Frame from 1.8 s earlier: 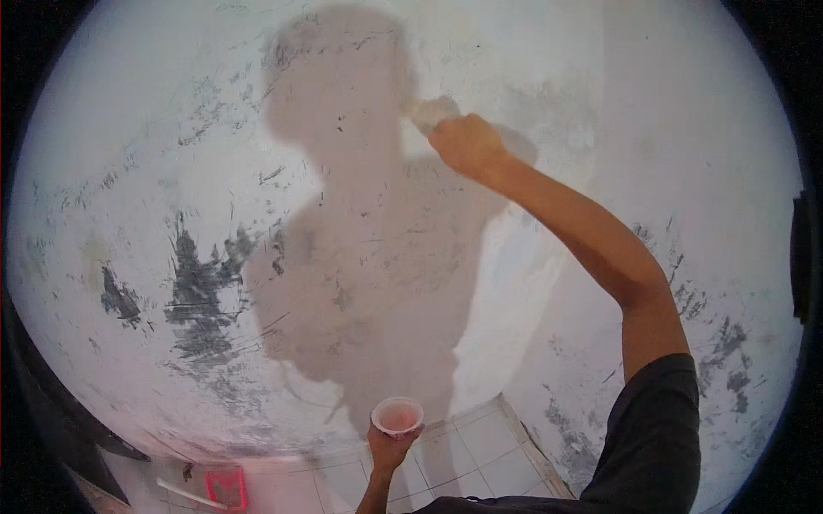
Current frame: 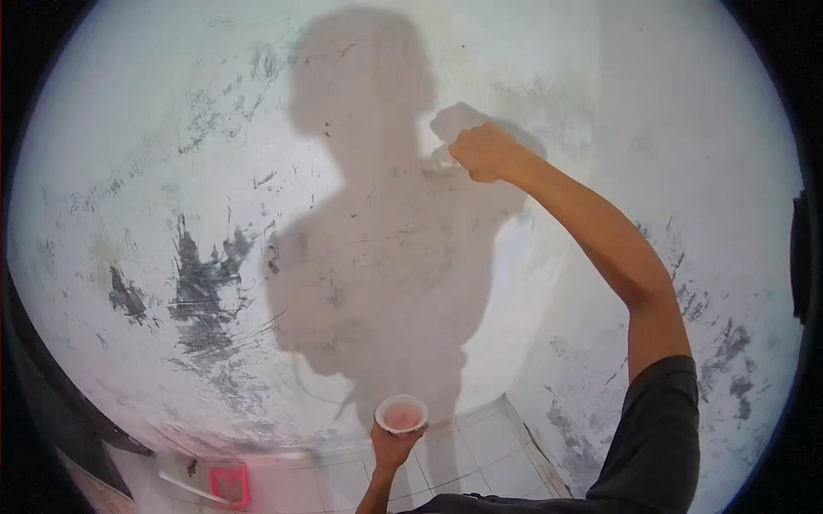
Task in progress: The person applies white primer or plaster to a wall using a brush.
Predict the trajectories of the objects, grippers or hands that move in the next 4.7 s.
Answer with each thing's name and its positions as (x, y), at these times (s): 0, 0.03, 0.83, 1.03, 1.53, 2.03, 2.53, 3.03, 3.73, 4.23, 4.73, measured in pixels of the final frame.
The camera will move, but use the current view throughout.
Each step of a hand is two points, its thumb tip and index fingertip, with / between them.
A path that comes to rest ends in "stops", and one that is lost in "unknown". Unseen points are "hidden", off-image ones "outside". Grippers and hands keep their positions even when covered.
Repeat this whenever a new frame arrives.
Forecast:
small plastic paint cup: (401, 415) (402, 415) (394, 420) (396, 419) (401, 422) (381, 427) (364, 424) (358, 429) (358, 435) (359, 437) (343, 444)
flat paintbrush: (444, 155) (444, 148) (438, 42) (436, 18) (439, 201) (402, 37) (397, 73) (392, 109) (380, 149) (385, 179) (390, 207)
left hand: (426, 426)/(400, 410) (427, 426)/(400, 410) (419, 428)/(393, 415) (421, 429)/(397, 416) (424, 433)/(401, 416) (404, 438)/(379, 422) (386, 435)/(361, 417) (380, 442)/(360, 424) (377, 450)/(359, 431) (379, 452)/(363, 437) (365, 456)/(344, 438)
right hand: (476, 161)/(466, 158) (477, 155)/(466, 151) (441, 6)/(446, 10) (456, 32)/(454, 32) (462, 195)/(460, 195) (424, 39)/(427, 41) outside (414, 128)/(417, 128) (406, 154)/(403, 151) (373, 17)/(385, 21) (404, 238)/(404, 234)

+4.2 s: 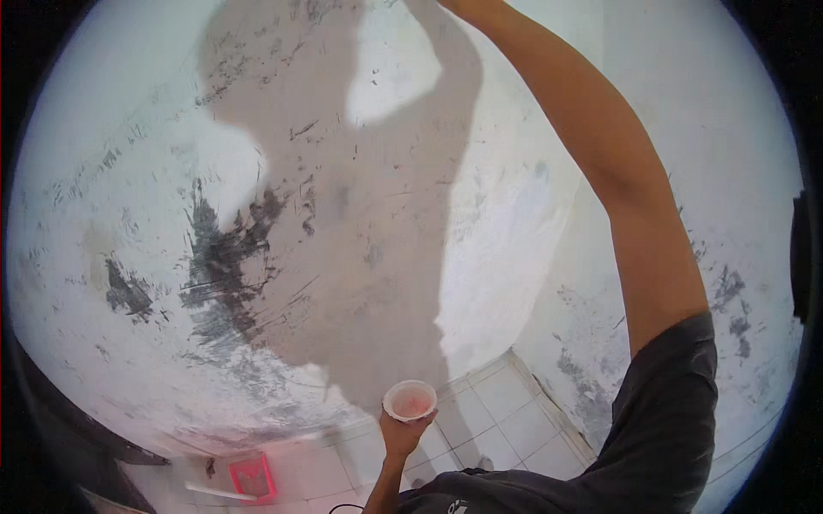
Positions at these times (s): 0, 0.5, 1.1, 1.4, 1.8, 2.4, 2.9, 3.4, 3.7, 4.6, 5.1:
small plastic paint cup: (410, 401) (396, 411) (402, 440) (429, 470) (457, 488) (472, 485) (491, 481) (491, 485) (483, 485) (479, 492) (474, 492)
flat paintbrush: (423, 133) (426, 161) (438, 364) (470, 457) (497, 484) (509, 493) (509, 489) (490, 494) (487, 491) stops
left hand: (434, 412)/(413, 400) (421, 418)/(396, 404) (430, 447)/(388, 428) (459, 471)/(417, 459) (478, 483)/(437, 481) (498, 483)/(458, 476) (508, 479)/(482, 469) (508, 482)/(486, 477) (498, 484)/(477, 474) (499, 497)/(481, 475) (498, 487)/(469, 479)
right hand: outside (441, 190)/(440, 186) (471, 365)/(476, 364) (500, 446)/(497, 439) (533, 473)/(531, 464) (543, 478)/(546, 471) (535, 474)/(534, 473) (518, 492)/(514, 490) (509, 491)/(510, 490) (511, 487)/(512, 483) (515, 483)/(515, 480)

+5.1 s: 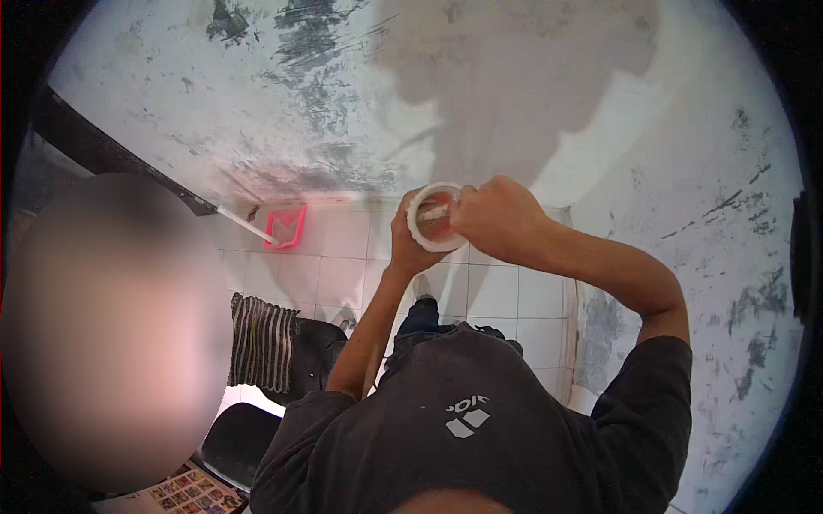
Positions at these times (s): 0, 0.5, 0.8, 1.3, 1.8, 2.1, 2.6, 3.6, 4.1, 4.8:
small plastic paint cup: (436, 217) (435, 222) (434, 209) (434, 209) (422, 192) (420, 200) (430, 225) (464, 235) (460, 221) (456, 228)
flat paintbrush: (438, 212) (435, 216) (440, 203) (436, 205) (434, 188) (427, 193) (443, 207) (473, 233) (492, 209) (467, 231)
left hand: (463, 235)/(438, 194) (459, 222)/(436, 194) (462, 215)/(435, 184) (455, 202)/(432, 183) (456, 207)/(420, 171) (454, 197)/(429, 164) (455, 199)/(439, 180) (478, 224)/(468, 203) (483, 236)/(458, 198) (485, 244)/(468, 204)
right hand: (475, 225)/(478, 223) (467, 221)/(472, 221) (475, 224)/(479, 222) (460, 218)/(467, 217) (472, 210)/(475, 205) (467, 215)/(472, 211) (466, 214)/(470, 219) (507, 231)/(512, 225) (526, 211)/(533, 201) (494, 261)/(496, 252)

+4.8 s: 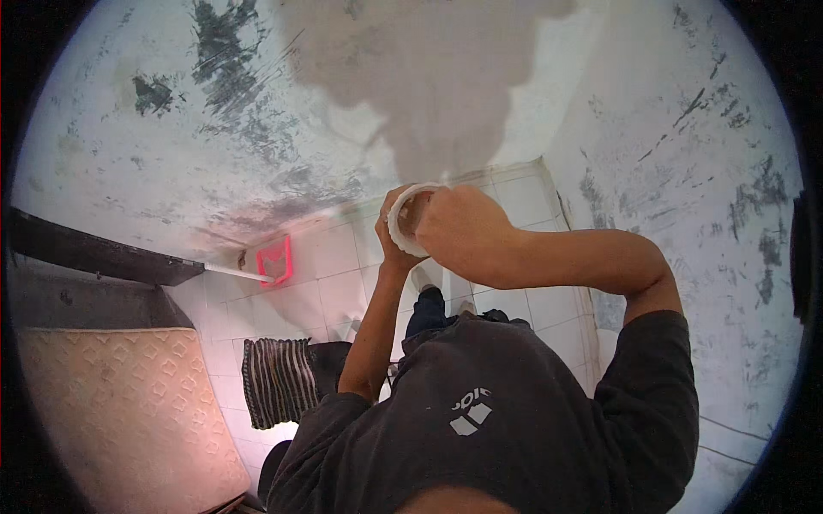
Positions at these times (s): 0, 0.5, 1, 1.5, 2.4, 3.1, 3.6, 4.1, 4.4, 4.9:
small plastic paint cup: (411, 220) (402, 218) (397, 210) (371, 189) (329, 124) (343, 115) (328, 119) (322, 117) (321, 120) (327, 122)
flat paintbrush: (417, 221) (407, 217) (402, 209) (374, 188) (318, 119) (342, 111) (337, 55) hidden outside outside
left hand: (447, 226)/(415, 193) (436, 226)/(391, 194) (429, 217)/(381, 187) (402, 195)/(360, 171) (347, 130)/(325, 108) (363, 119)/(340, 99) (347, 122)/(324, 113) (342, 120)/(321, 112) (340, 123)/(319, 115) (345, 127)/(326, 118)
right hand: (453, 242)/(452, 233) (440, 236)/(435, 212) (433, 230)/(430, 199) (407, 207)/(409, 191) (330, 126)/(337, 120) (349, 119)/(356, 105) (355, 58)/(369, 55) unknown

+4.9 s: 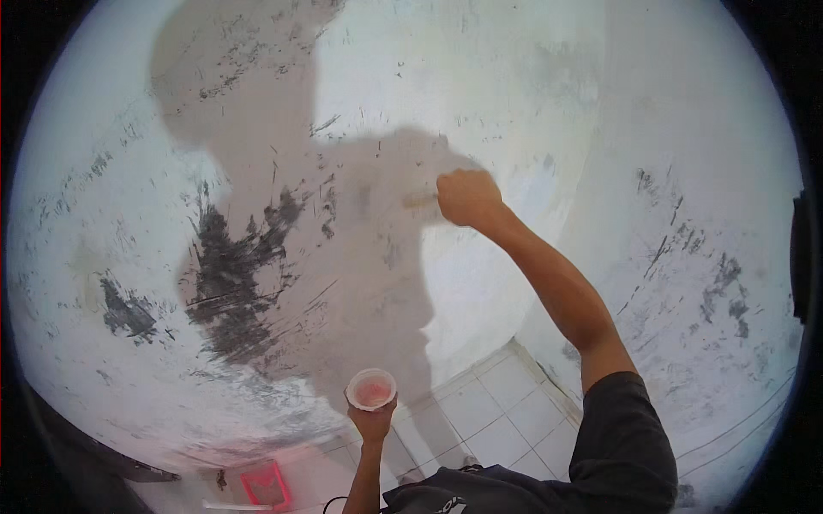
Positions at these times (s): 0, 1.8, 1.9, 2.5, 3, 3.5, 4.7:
flat paintbrush: (428, 198) (433, 184) (433, 156) (435, 114) (436, 240) (432, 127) (435, 124)
right hand: (449, 197)/(452, 197) (457, 200)/(455, 200) (456, 159)/(457, 160) (455, 140)/(455, 143) (457, 243)/(457, 244) (457, 131)/(453, 133) (458, 117)/(458, 119)

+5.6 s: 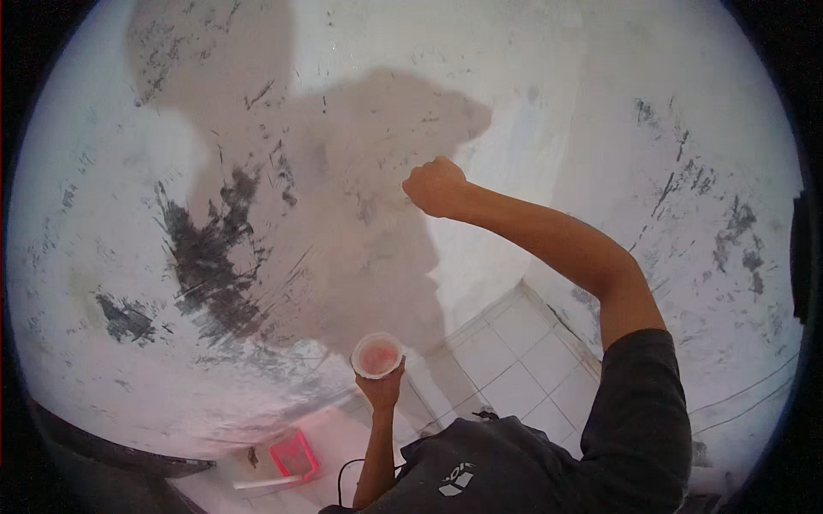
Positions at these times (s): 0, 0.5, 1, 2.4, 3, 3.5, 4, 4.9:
small plastic paint cup: (378, 356) (374, 361) (373, 368) (360, 378) (363, 379) (363, 377) (370, 378) (375, 370)
flat paintbrush: (370, 38) (362, 22) (385, 72) (414, 181) (381, 67) (407, 202) (370, 26) (383, 124)
left hand: (403, 360)/(373, 350) (401, 364)/(371, 355) (399, 369)/(367, 361) (387, 377)/(356, 371) (390, 379)/(360, 373) (389, 377)/(357, 370) (398, 375)/(367, 370) (403, 372)/(370, 365)
right hand: (425, 192)/(425, 194) (389, 10)/(388, 13) (407, 105)/(403, 107) (423, 194)/(421, 206) (400, 91)/(398, 99) (415, 209)/(402, 207) (385, 14)/(389, 12) (409, 117)/(410, 119)

